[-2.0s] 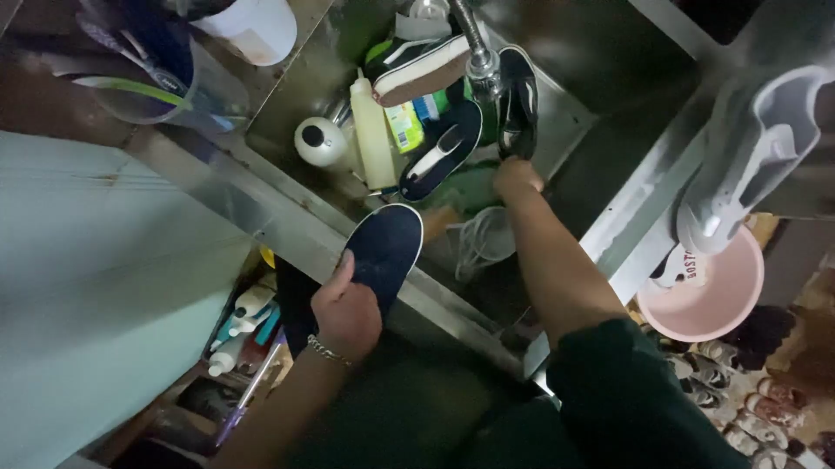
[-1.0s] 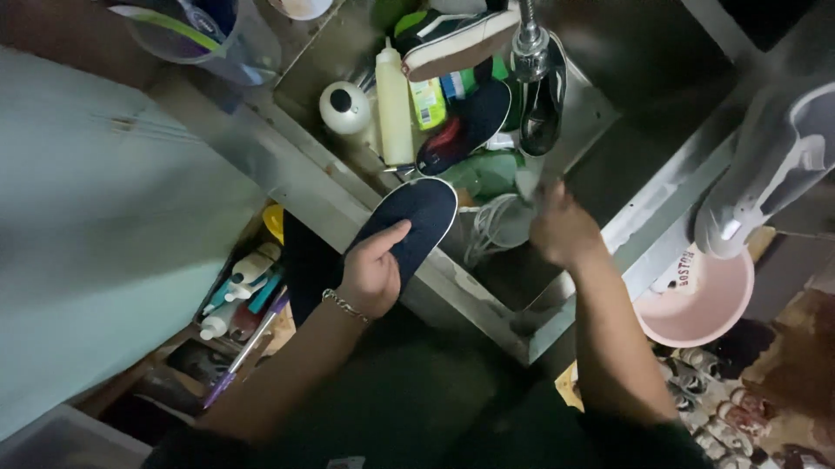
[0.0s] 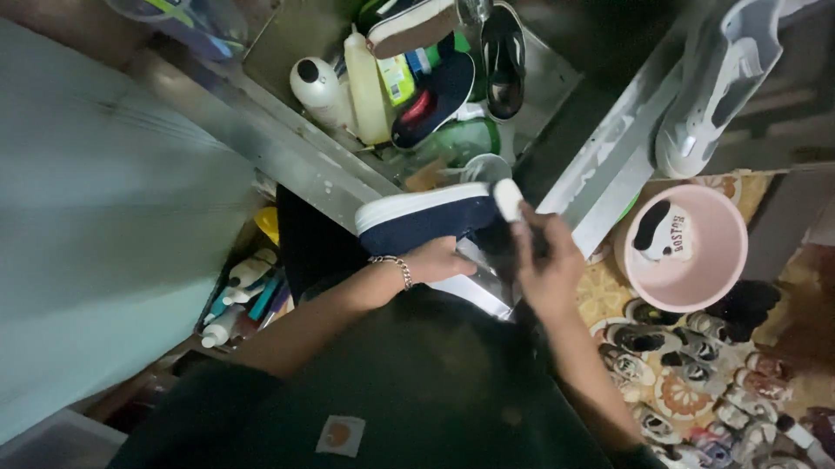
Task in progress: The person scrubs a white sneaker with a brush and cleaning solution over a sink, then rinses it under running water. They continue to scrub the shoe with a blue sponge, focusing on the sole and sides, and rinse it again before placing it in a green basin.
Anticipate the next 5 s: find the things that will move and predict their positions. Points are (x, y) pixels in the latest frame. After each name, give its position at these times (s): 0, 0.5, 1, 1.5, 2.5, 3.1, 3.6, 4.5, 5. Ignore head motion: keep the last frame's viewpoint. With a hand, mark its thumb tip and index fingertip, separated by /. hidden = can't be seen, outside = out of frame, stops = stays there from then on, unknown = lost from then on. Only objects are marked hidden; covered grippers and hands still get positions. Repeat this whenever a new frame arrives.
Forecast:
navy sneaker with white sole: (425, 219) (430, 219) (438, 229) (437, 229) (456, 201) (454, 204) (463, 190) (457, 201) (469, 173)
white scrub brush with dark grip: (518, 216) (508, 229) (450, 264) (520, 216) (492, 236) (496, 235) (551, 212) (524, 208) (489, 239)
left hand: (485, 268)/(465, 272) (475, 272)/(464, 256) (484, 274)/(460, 287) (485, 282)/(485, 273) (406, 171)/(452, 167) (377, 182)/(460, 183) (364, 149)/(457, 164) (379, 174)/(452, 189) (382, 163)/(469, 154)
right hand: (518, 226)/(523, 219) (501, 228)/(508, 232) (434, 262)/(446, 265) (497, 227)/(510, 226) (487, 238)/(496, 237) (487, 238)/(492, 231) (535, 218)/(544, 218) (494, 227)/(501, 220) (492, 240)/(483, 234)

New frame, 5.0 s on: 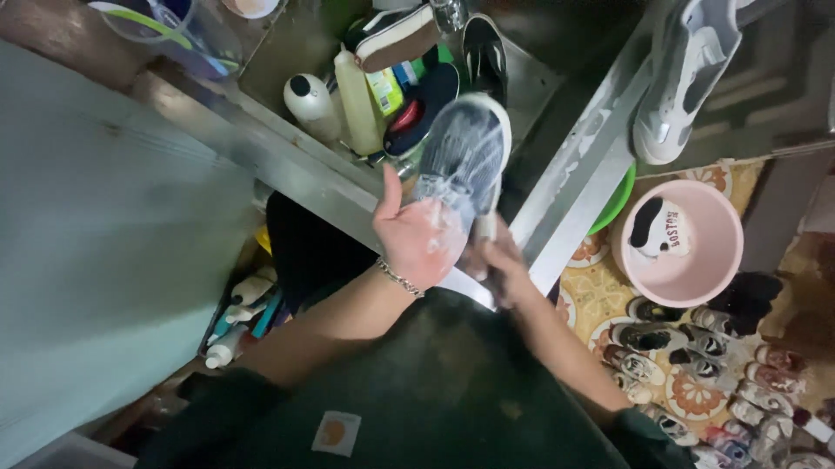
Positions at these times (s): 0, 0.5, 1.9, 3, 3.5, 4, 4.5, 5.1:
navy sneaker with white sole: (461, 169) (484, 166) (440, 178) (451, 193) (420, 168) (439, 193) (466, 164) (456, 180)
white scrub brush with dark grip: (485, 234) hidden (482, 231) (491, 237) (452, 279) (484, 229) (502, 237) (517, 225)
left hand: (377, 163)/(459, 152) (402, 170)/(470, 187) (399, 164)/(432, 156) (410, 171)/(449, 158) (386, 155)/(418, 136) (394, 181)/(409, 182) (468, 216)/(442, 143) (449, 205)/(419, 160)
right hand: (486, 232)/(478, 227) (492, 223)/(473, 225) (459, 217)/(460, 208) (470, 230)/(466, 230) (446, 275)/(446, 280) (473, 240)/(468, 238) (512, 231)/(508, 235) (500, 217)/(494, 214)

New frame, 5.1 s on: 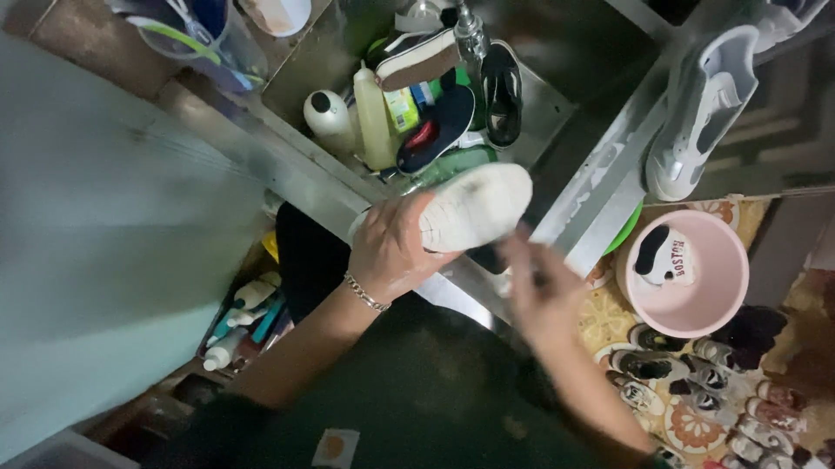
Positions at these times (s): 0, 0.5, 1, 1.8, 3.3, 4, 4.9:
navy sneaker with white sole: (467, 208) (476, 182) (492, 193) (437, 223) (457, 241) (474, 155) (453, 117)
white scrub brush with dark grip: (524, 258) (530, 229) (524, 246) (496, 254) (477, 263) (550, 130) (550, 130)
left hand: (458, 232)/(433, 188) (480, 220)/(435, 153) (477, 246)/(453, 154) (439, 243)/(432, 199) (447, 261)/(455, 180) (453, 166)/(432, 138) (435, 107)/(435, 128)
right hand: (509, 249)/(503, 245) (510, 211)/(516, 209) (536, 183)/(512, 206) (493, 267)/(495, 245) (469, 263)/(476, 249) (486, 133)/(503, 132) (454, 96)/(462, 88)

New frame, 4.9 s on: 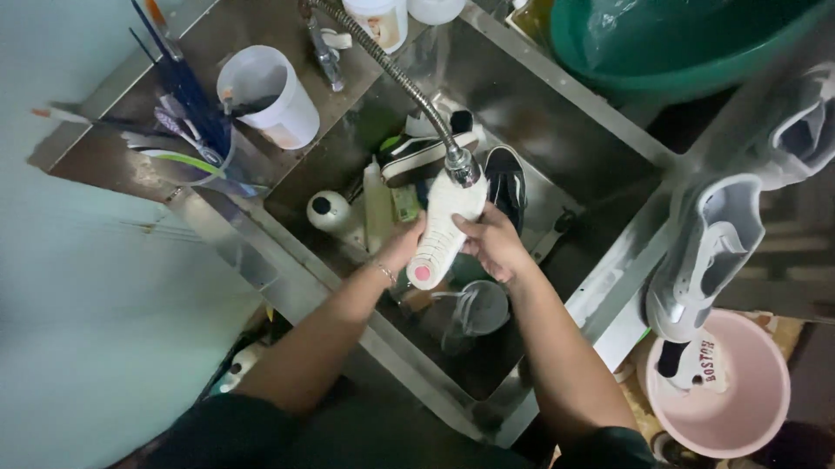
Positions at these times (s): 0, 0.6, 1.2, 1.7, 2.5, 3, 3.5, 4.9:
navy sneaker with white sole: (447, 224) (460, 195) (486, 181) (507, 166) (448, 216) (458, 214) (459, 191) (497, 175)
left hand: (431, 213)/(433, 228) (445, 193)/(447, 205) (467, 191)/(461, 175) (476, 181)/(474, 186) (446, 270)/(450, 245) (445, 231)/(433, 203) (437, 200)/(432, 193) (464, 221)/(452, 184)
right hand: (445, 212)/(458, 197) (466, 187)/(471, 171) (473, 155)/(503, 162) (490, 155)/(542, 158) (477, 171)/(454, 189) (497, 164)/(468, 175) (500, 154)/(468, 180) (560, 126)/(542, 150)

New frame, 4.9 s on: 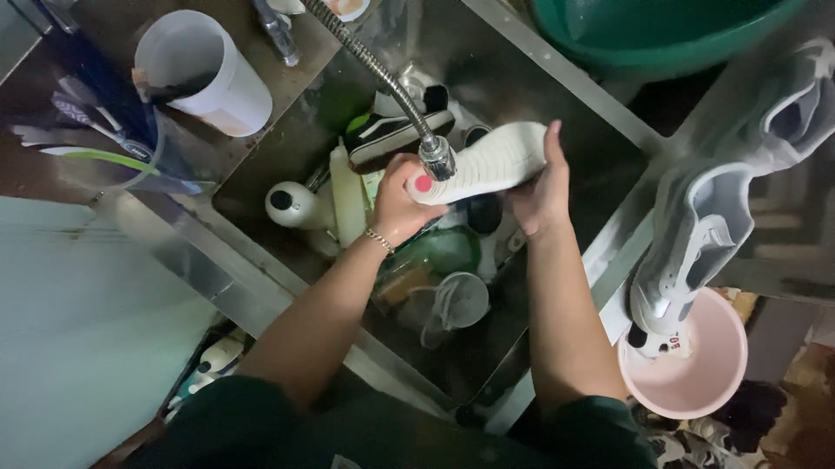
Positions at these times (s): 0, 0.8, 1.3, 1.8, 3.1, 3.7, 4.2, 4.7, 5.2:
navy sneaker with white sole: (480, 164) (445, 193) (461, 177) (474, 176) (461, 161) (449, 161) (449, 171) (477, 156) (488, 167)
left hand: (445, 213)/(431, 174) (431, 242)/(413, 191) (437, 225)/(421, 174) (455, 233)/(439, 181) (459, 199)/(447, 183) (465, 181)/(447, 161) (471, 192)/(455, 180) (455, 179)/(454, 192) (469, 213)/(469, 210)
right hand: (551, 112)/(527, 136) (491, 149)/(493, 162) (521, 150)/(517, 158) (532, 148)/(523, 155) (459, 160)/(459, 161) (458, 154)/(447, 169) (456, 166)/(441, 180) (461, 170)/(502, 160) (468, 222)/(530, 200)

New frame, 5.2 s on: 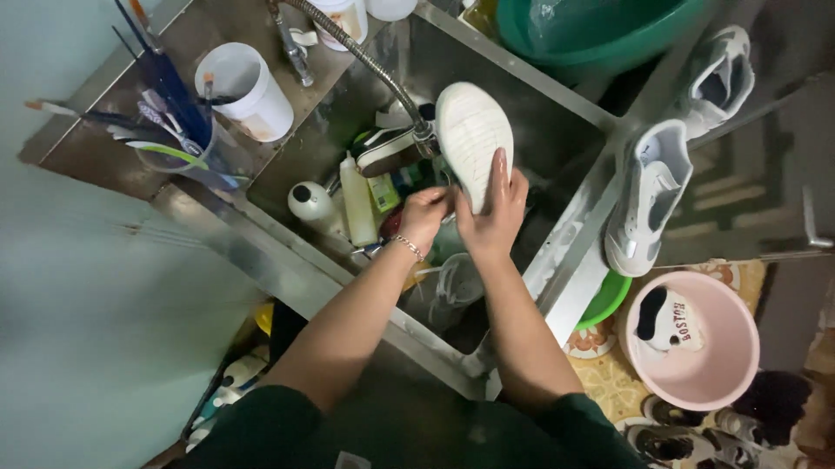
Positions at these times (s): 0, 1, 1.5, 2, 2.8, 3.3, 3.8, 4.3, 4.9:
navy sneaker with white sole: (472, 143) (437, 194) (436, 192) (460, 177) (607, 188) (632, 310) (587, 295) hidden hidden
left hand: (462, 190)/(463, 189) (428, 162)/(422, 171) (434, 173)/(424, 180) (439, 193)/(433, 182) (394, 172)/(399, 183) unknown
right hand: (459, 186)/(504, 153) (430, 162)/(430, 167) (431, 157)/(435, 166) (453, 178)/(472, 155) (572, 287)/(640, 256) (631, 314)/(643, 315) (598, 297)/(604, 304) (680, 367)/(685, 363) (387, 252)/(386, 235)

